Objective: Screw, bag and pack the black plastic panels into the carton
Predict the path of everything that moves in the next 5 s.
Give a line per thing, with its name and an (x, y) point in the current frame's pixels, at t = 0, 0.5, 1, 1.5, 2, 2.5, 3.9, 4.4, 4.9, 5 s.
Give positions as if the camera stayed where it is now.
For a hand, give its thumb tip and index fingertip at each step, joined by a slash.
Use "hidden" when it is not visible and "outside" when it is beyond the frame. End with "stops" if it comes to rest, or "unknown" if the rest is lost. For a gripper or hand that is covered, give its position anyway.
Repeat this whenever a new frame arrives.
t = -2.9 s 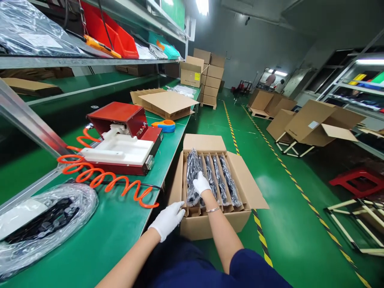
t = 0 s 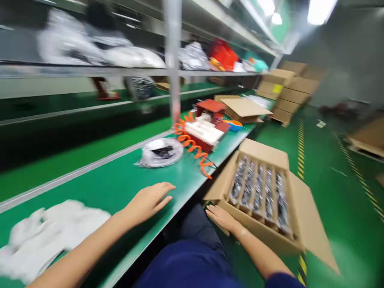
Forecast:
open cardboard carton with dividers: (263, 200) (262, 198) (262, 193) (258, 188) (259, 190) (261, 199) (275, 197) stops
bagged black plastic panel: (238, 180) (238, 180) (238, 180) (238, 180) (238, 180) (238, 180) (243, 195) (246, 191) stops
left hand: (169, 198)/(173, 192) (222, 209)/(231, 202) (222, 205)/(234, 197) (221, 193)/(225, 181) (224, 195)/(223, 188) (231, 217)/(229, 208) (243, 181)/(242, 178) stops
right hand: (215, 217)/(205, 213) (236, 220)/(237, 207) (237, 216)/(237, 209) (233, 205)/(235, 197) (236, 206)/(236, 202) (252, 225)/(252, 226) (252, 202)/(252, 205) (256, 188)/(255, 179) (240, 186)/(243, 175) (244, 185)/(248, 176)

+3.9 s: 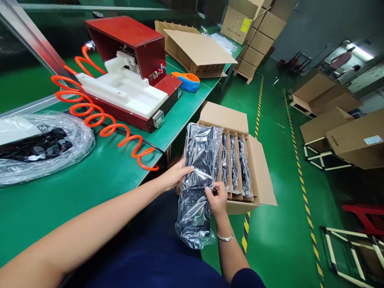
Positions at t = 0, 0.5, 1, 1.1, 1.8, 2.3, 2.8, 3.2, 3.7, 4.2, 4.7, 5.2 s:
bagged black plastic panel: (198, 184) (199, 182) (199, 180) (199, 180) (199, 180) (200, 180) (200, 194) (151, 206) (121, 228) (123, 219) (120, 218) (114, 220)
left hand: (197, 167)/(198, 158) (198, 169)/(200, 159) (198, 170)/(200, 159) (198, 170)/(200, 159) (199, 170)/(201, 158) (196, 167)/(199, 157) (193, 175)/(200, 168) (125, 202)/(143, 187) (96, 229)/(123, 194) (87, 235)/(123, 201) (92, 233)/(124, 205) (95, 228)/(125, 196)
right hand: (209, 187)/(210, 187) (212, 176)/(213, 161) (194, 173)/(198, 157) (200, 171)/(204, 157) (199, 170)/(200, 156) (209, 173)/(216, 158) (209, 190)/(208, 177) (168, 212)/(166, 190) (120, 229)/(98, 216) (136, 208)/(132, 189) (141, 210)/(138, 194) (105, 229)/(95, 210)

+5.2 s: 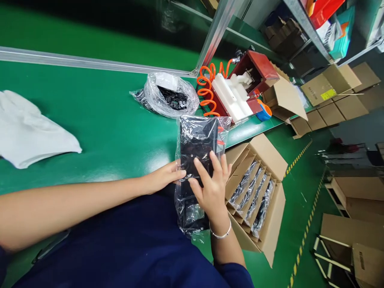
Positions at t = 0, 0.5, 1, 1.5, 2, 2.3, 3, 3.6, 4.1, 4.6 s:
bagged black plastic panel: (197, 174) (197, 170) (195, 170) (195, 171) (203, 169) (221, 174) (245, 181) (251, 179) stops
left hand: (188, 171)/(195, 162) (190, 168)/(195, 161) (190, 163)/(191, 161) (188, 162)/(189, 162) (200, 163)/(199, 162) (234, 183)/(230, 173) (209, 196)/(218, 190) stops
right hand: (193, 176)/(195, 161) (196, 193)/(193, 181) (208, 206)/(203, 197) (230, 208)/(224, 199) (218, 217)/(213, 193) unknown

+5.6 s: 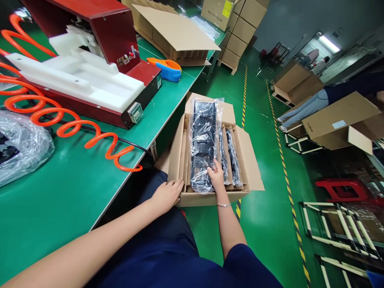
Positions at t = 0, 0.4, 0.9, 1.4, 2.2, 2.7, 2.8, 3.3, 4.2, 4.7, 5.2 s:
bagged black plastic panel: (204, 145) (204, 145) (199, 148) (197, 151) (193, 154) stops
bagged black plastic panel: (210, 145) (210, 145) (210, 145) (210, 145) (203, 148) (213, 151) (214, 150) (221, 152) (214, 156) stops
right hand: (207, 167)/(211, 158) (207, 167)/(211, 158) (207, 166)/(210, 157) (205, 162)/(204, 152) (201, 156)/(204, 151) (220, 161)/(222, 152) (221, 161)/(223, 152) (226, 163)/(229, 155) (221, 167)/(224, 157) (226, 168)/(225, 156) (221, 161)/(223, 152)

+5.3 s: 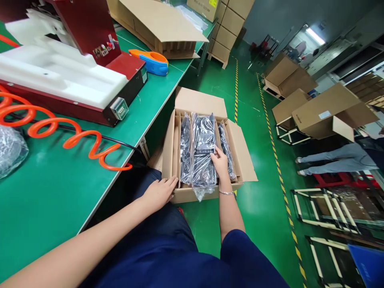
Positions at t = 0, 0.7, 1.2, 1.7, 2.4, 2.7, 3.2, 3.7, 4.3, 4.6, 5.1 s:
bagged black plastic panel: (204, 154) (200, 149) (197, 151) stops
bagged black plastic panel: (213, 145) (213, 145) (213, 145) (205, 149) (208, 149) (217, 146) (206, 153) (184, 165) (185, 166) (212, 155) (211, 149)
left hand: (170, 193)/(178, 180) (170, 194)/(178, 180) (170, 195)/(178, 180) (169, 196)/(180, 181) (170, 196)/(180, 182) (170, 197)/(180, 183) (172, 193)/(181, 180) (181, 178)/(184, 165) (180, 175)/(184, 163) (180, 188)/(184, 173) (176, 195)/(184, 183)
right hand: (211, 154)/(213, 146) (210, 148)/(209, 140) (195, 153)/(198, 147) (203, 149)/(207, 145) (213, 142)/(216, 139) (229, 145)/(228, 138) (222, 150)/(218, 143) (205, 155)/(203, 146) (198, 165)/(199, 145) (218, 152)/(220, 138) (216, 148)/(213, 135)

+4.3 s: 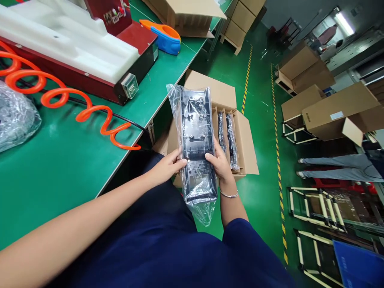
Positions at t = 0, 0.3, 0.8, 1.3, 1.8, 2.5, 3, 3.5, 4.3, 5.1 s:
bagged black plastic panel: (197, 150) (220, 144) (218, 138) (214, 141) stops
bagged black plastic panel: (228, 124) (228, 124) (228, 124) (228, 124) (228, 138) (235, 136) (220, 139) hidden hidden (237, 141)
left hand: (189, 160)/(192, 149) (186, 173)/(191, 159) (181, 179)/(189, 169) (180, 181)/(188, 172) (180, 180)/(187, 173) (180, 180)/(187, 174) (183, 179)/(190, 167) (190, 165)/(193, 152) (190, 164)/(195, 153) (189, 170)/(192, 158)
right hand: (207, 152)/(208, 132) (225, 142)/(228, 128) (222, 138)/(221, 124) (212, 141)/(215, 136) (218, 139)/(222, 136) (240, 136)/(241, 131) (231, 141)/(228, 134) (213, 145)/(210, 137) (218, 148)/(209, 137) (237, 146)/(237, 132)

